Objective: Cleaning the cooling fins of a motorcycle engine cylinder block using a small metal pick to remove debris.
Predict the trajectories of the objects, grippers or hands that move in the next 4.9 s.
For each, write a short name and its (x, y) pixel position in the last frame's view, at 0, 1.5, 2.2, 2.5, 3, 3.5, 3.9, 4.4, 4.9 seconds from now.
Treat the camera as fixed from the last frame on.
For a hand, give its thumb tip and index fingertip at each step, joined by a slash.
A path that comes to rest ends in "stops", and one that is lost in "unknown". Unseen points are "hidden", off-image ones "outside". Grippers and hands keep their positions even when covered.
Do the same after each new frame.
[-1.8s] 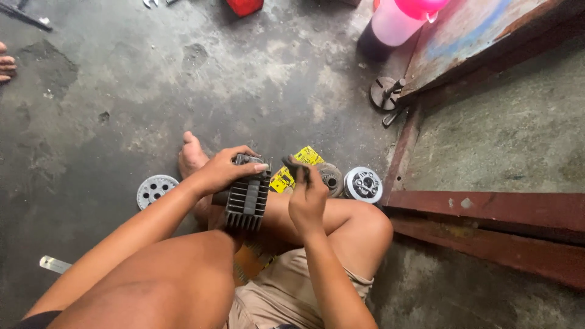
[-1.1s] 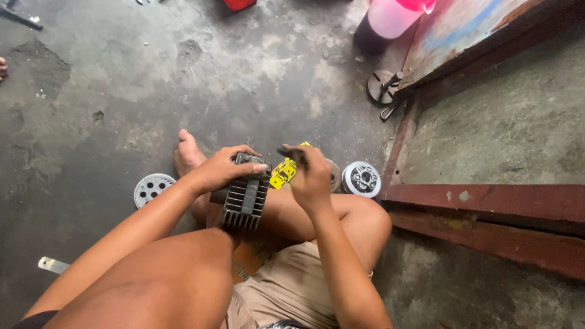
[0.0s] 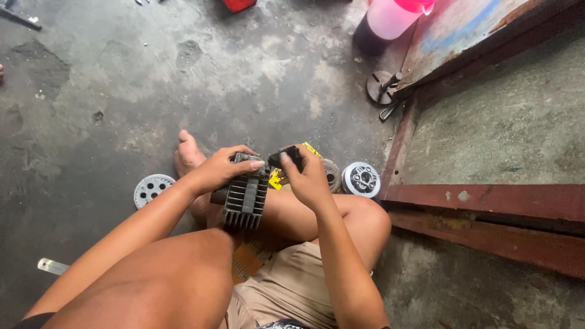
finned engine cylinder block: (245, 193) (251, 195) (249, 188) (255, 183) (276, 164) (283, 158) (278, 161) stops
small dark scraping pick: (286, 158) (289, 159) (281, 180) (289, 175) (310, 163) (312, 162) (307, 167) (305, 165) (314, 147)
left hand: (260, 167)/(259, 160) (271, 170)/(261, 163) (265, 159)/(257, 157) (265, 161)/(250, 149) (263, 147)/(247, 149) (288, 170)/(266, 150) (280, 183)/(260, 154) stops
right hand: (285, 155)/(282, 152) (279, 167)/(285, 168) (274, 179)/(269, 178) (275, 172)/(273, 174) (299, 148)/(309, 156) (302, 154)/(303, 155) (297, 161)/(298, 161) (294, 160)/(294, 165) (304, 143)/(306, 148)

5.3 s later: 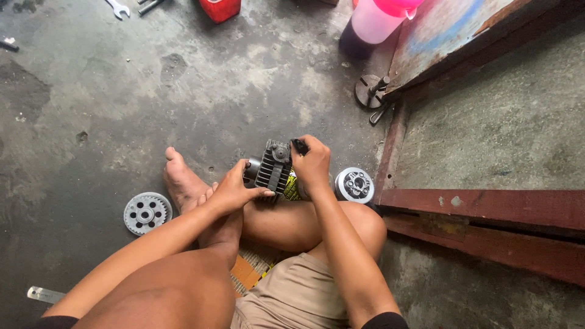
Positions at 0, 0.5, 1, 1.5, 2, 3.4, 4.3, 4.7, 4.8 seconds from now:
small dark scraping pick: (300, 146) (300, 146) (303, 156) (291, 177) (294, 182) (297, 178) (297, 175) (298, 169) (299, 169)
right hand: (292, 144)/(295, 145) (295, 150)/(296, 147) (293, 159)/(295, 155) (284, 173)/(283, 168) (291, 179)/(288, 173) (301, 183)/(292, 164) (295, 170)/(289, 163) (291, 162)/(289, 163) (291, 162)/(290, 163)

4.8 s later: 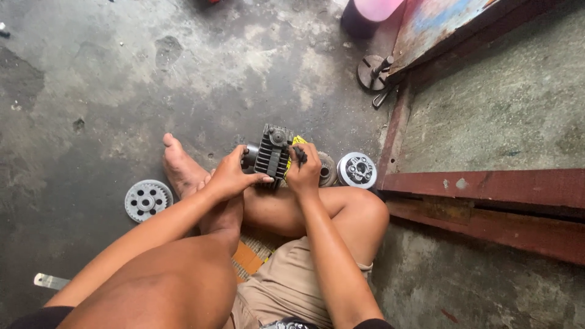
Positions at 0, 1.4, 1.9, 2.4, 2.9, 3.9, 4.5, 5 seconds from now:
small dark scraping pick: (299, 154) (302, 157) (295, 156) (296, 157) (295, 155) (292, 144) (307, 157) (310, 166)
right hand: (291, 147)/(290, 149) (305, 158)/(296, 147) (300, 157)/(288, 147) (302, 157)/(290, 147) (302, 158)/(289, 147) (307, 152)/(300, 152) (297, 160)/(297, 145) (302, 161)/(304, 159)

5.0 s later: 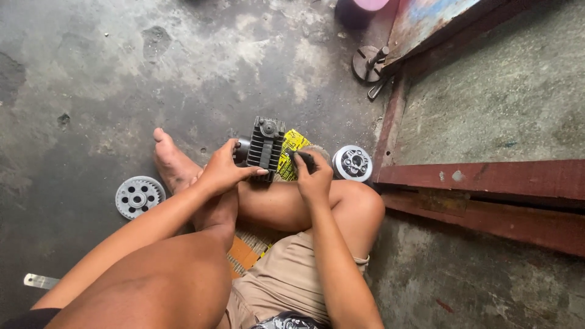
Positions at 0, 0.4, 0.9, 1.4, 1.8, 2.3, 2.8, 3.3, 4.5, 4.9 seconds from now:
small dark scraping pick: (304, 160) (303, 160) (295, 159) (297, 151) (279, 152) (285, 171) (296, 164) (288, 162) (279, 155) (280, 154)
right hand: (295, 155)/(298, 153) (298, 151)/(301, 154) (295, 151)/(298, 156) (304, 153)/(298, 147) (275, 156)/(274, 145) (276, 172)/(278, 167) (288, 162)/(296, 154) (276, 165)/(288, 149) (269, 153)/(269, 147) (271, 150)/(273, 147)

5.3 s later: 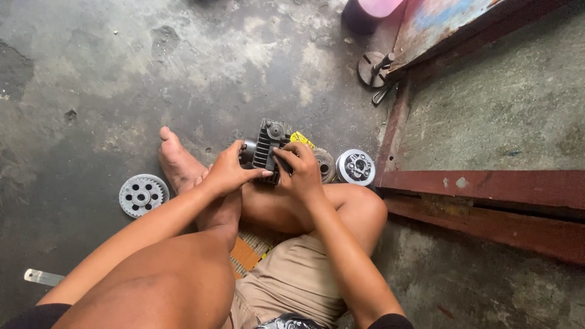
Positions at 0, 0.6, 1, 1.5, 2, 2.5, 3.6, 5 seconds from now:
finned engine cylinder block: (270, 152) (269, 151) (269, 151) (270, 150) (271, 152) (256, 146) (239, 160) (235, 166)
small dark scraping pick: (282, 162) (285, 162) (286, 158) (272, 156) (288, 180) (278, 174) hidden (238, 198)
left hand: (269, 176)/(250, 150) (269, 175)/(249, 150) (269, 175)/(249, 149) (268, 174)/(249, 147) (269, 173)/(250, 150) (256, 164)/(234, 140) (234, 150)/(219, 142) (269, 154)/(256, 138)
right hand: (276, 156)/(275, 152) (277, 158)/(277, 153) (277, 155)/(283, 148) (262, 155)/(268, 149) (278, 173)/(285, 158) (264, 166)/(267, 149) (238, 192)/(251, 174) (229, 198)/(234, 195)

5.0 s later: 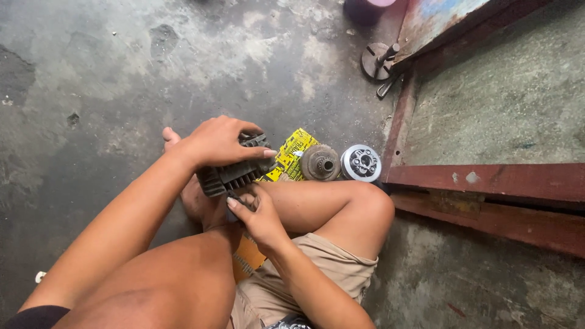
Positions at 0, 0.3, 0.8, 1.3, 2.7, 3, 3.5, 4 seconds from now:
small dark scraping pick: (241, 198) (255, 206) (280, 183) (283, 178) (270, 135) (272, 140) stops
left hand: (270, 153)/(257, 137) (266, 151)/(253, 133) (263, 138)/(258, 139) (259, 134)/(259, 139) (252, 128)/(249, 145) (264, 131)/(248, 145) (256, 130)/(257, 126) (251, 132)/(255, 128)
right hand: (231, 199)/(237, 196) (243, 207)/(243, 202) (276, 176)/(275, 171) (281, 168)/(280, 161) (274, 133)/(264, 136) (270, 135)/(259, 138) (263, 133)/(254, 137) (262, 131)/(256, 134)

